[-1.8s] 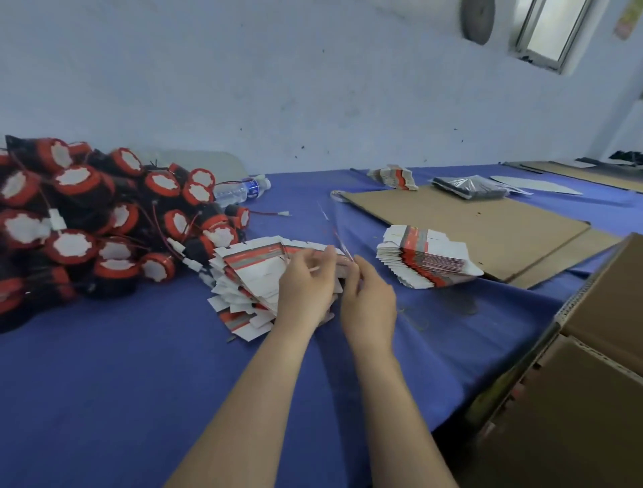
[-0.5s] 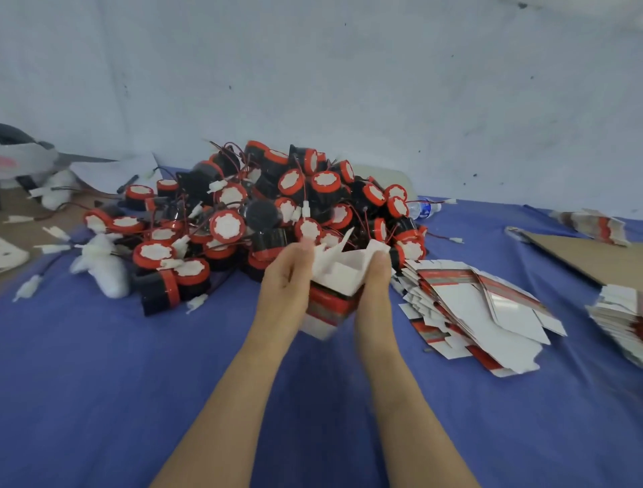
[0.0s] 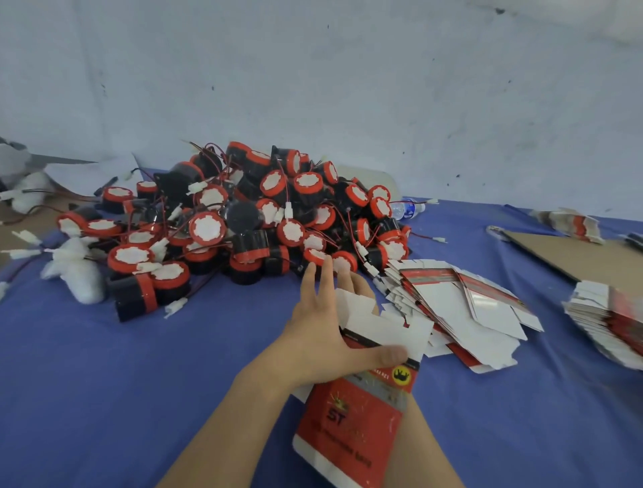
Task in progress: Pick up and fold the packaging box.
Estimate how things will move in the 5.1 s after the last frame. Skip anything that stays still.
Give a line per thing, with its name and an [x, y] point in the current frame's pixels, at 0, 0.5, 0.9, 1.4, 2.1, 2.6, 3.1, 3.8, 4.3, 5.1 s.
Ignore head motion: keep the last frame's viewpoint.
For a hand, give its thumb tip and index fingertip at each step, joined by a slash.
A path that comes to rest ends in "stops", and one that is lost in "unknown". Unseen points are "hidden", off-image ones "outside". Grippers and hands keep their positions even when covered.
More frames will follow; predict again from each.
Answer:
red and white packaging box: [357, 392] [300, 311] [296, 273] [314, 273] [305, 276] [313, 282] [339, 282] [315, 289] [298, 296] [307, 308]
left hand: [404, 361]/[327, 247] [280, 246]/[175, 223] [285, 244]/[271, 231] [303, 255]/[290, 235] [276, 273]/[281, 230] [287, 272]/[278, 220] [334, 262]/[330, 226] [294, 278]/[302, 243] [250, 247]/[278, 237] [248, 235]/[285, 222]

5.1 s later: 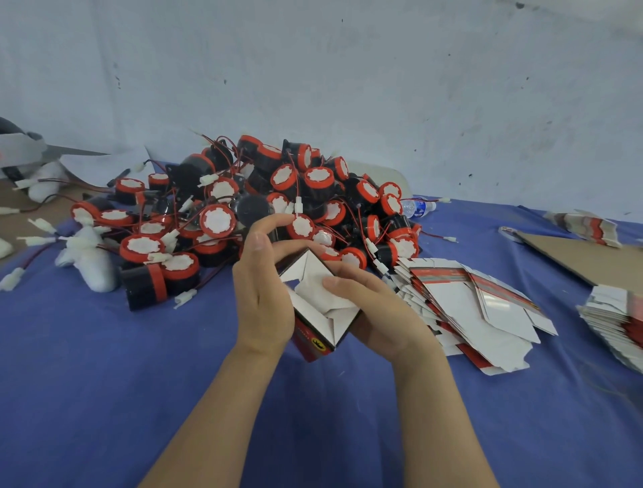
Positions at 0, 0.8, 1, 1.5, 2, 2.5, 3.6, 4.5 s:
red and white packaging box: [318, 302] [318, 312] [321, 316] [338, 268] [309, 285] [329, 278] [316, 267] [324, 268]
left hand: [260, 225]/[297, 214] [277, 226]/[320, 231] [284, 230]/[325, 233] [308, 250]/[325, 259] [285, 270]/[287, 278] [302, 252]/[299, 248] [290, 242]/[315, 238] [288, 263]/[297, 249]
right hand: [315, 284]/[306, 270] [303, 299]/[298, 265] [313, 297]/[302, 261] [304, 290]/[298, 276] [336, 277]/[318, 269] [335, 293]/[328, 279] [352, 257]/[328, 285] [346, 286]/[344, 263]

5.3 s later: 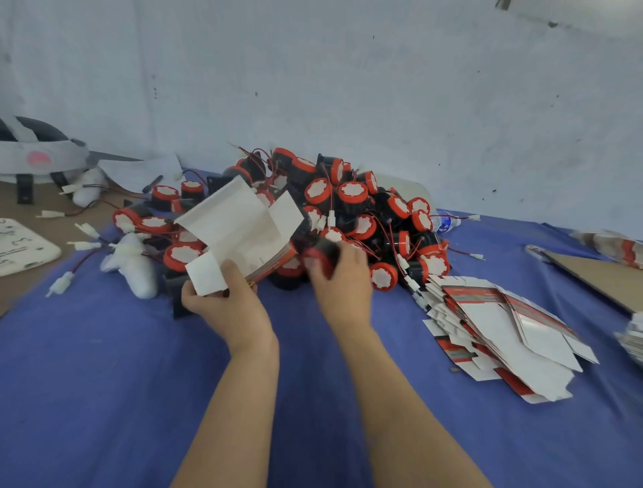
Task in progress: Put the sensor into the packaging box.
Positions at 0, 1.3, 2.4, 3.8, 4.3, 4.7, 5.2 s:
red and white packaging box: [244, 241] [350, 303] stops
black and red wired sensor: [321, 257] [355, 304] [352, 313] [351, 312] [345, 314] stops
left hand: [228, 260]/[198, 269] [336, 298]/[334, 300] [355, 309]/[330, 300] [356, 307]/[332, 295] [358, 302]/[332, 296] [354, 301]/[327, 297] [349, 302]/[330, 299]
right hand: [314, 255]/[327, 244] [382, 284]/[374, 276] [388, 310]/[371, 313] [383, 282]/[388, 291] [365, 295]/[373, 308] [364, 307]/[353, 303] [364, 289]/[374, 296]

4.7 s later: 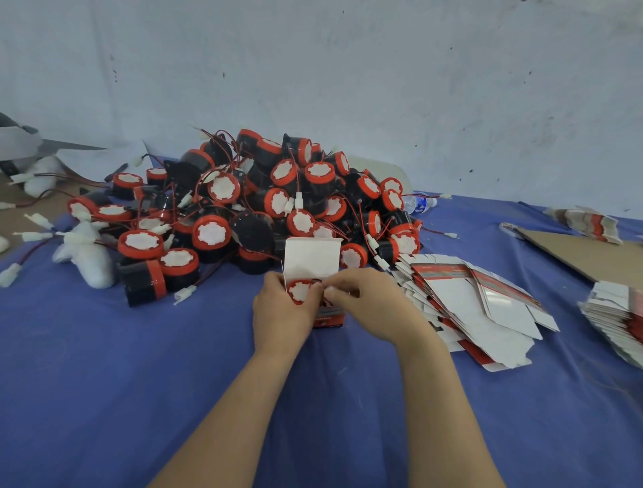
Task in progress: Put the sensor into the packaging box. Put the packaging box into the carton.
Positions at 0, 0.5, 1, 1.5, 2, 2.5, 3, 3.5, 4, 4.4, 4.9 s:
red and white packaging box: [314, 289] [315, 287] [321, 289] [320, 289] [330, 282] [323, 300] [328, 300] [328, 300] [326, 297] [366, 274] hidden
left hand: [319, 281]/[293, 279] [314, 283]/[295, 281] [316, 285]/[297, 279] [314, 284]/[289, 280] [322, 273]/[312, 269] [299, 283]/[309, 267] [316, 282]/[315, 264] [308, 286]/[321, 267] [307, 284]/[287, 264] [343, 255]/[338, 239] unknown
right hand: [328, 286]/[318, 283] [329, 268]/[339, 276] [343, 282]/[336, 274] [341, 286]/[349, 261] [353, 284]/[352, 264] [334, 286]/[336, 276] [335, 292]/[333, 264] [341, 281]/[330, 269] [343, 286]/[347, 274] [390, 273]/[387, 260] unknown

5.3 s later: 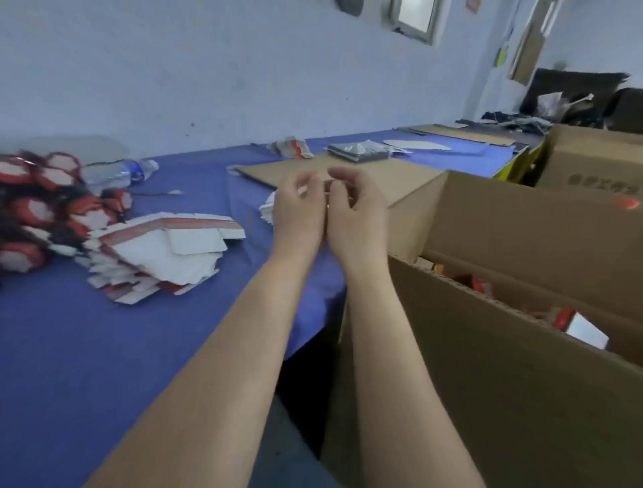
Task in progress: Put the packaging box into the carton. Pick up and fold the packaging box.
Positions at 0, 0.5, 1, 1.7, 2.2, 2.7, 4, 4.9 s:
red and white packaging box: [201, 234] [202, 231] [207, 215] [71, 184] outside outside outside outside
left hand: [315, 179]/[320, 177] [153, 250]/[149, 257] [174, 233]/[183, 244] outside/[17, 185] outside outside outside outside
right hand: [339, 186]/[327, 170] [210, 240]/[224, 240] [227, 230]/[237, 220] [119, 230]/[124, 224] outside outside outside outside

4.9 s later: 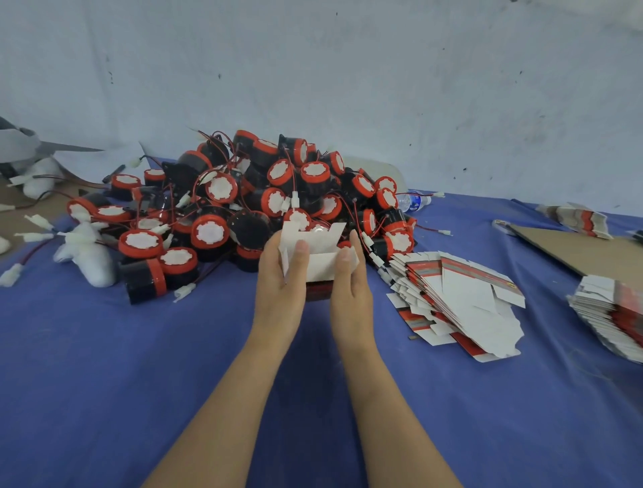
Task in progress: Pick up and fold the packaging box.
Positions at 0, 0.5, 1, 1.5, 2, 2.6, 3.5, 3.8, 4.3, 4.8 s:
red and white packaging box: [316, 262] [325, 280] [304, 280] [322, 284] [311, 283] [308, 280] [324, 284] [325, 284] [329, 284] [315, 282]
left hand: [301, 239]/[298, 222] [313, 246]/[320, 250] [289, 241]/[288, 261] [312, 254]/[310, 233] [284, 264]/[306, 248] [284, 273]/[296, 240] [305, 282]/[324, 255] [320, 270]/[332, 243] [312, 265]/[313, 247] [301, 286]/[302, 249]
right hand: [343, 249]/[349, 228] [343, 254]/[326, 251] [315, 259]/[302, 261] [326, 254]/[320, 257] [326, 252]/[317, 255] [328, 248]/[317, 235] [335, 269]/[326, 260] [330, 292]/[325, 260] [338, 289]/[334, 256] [324, 282]/[323, 253]

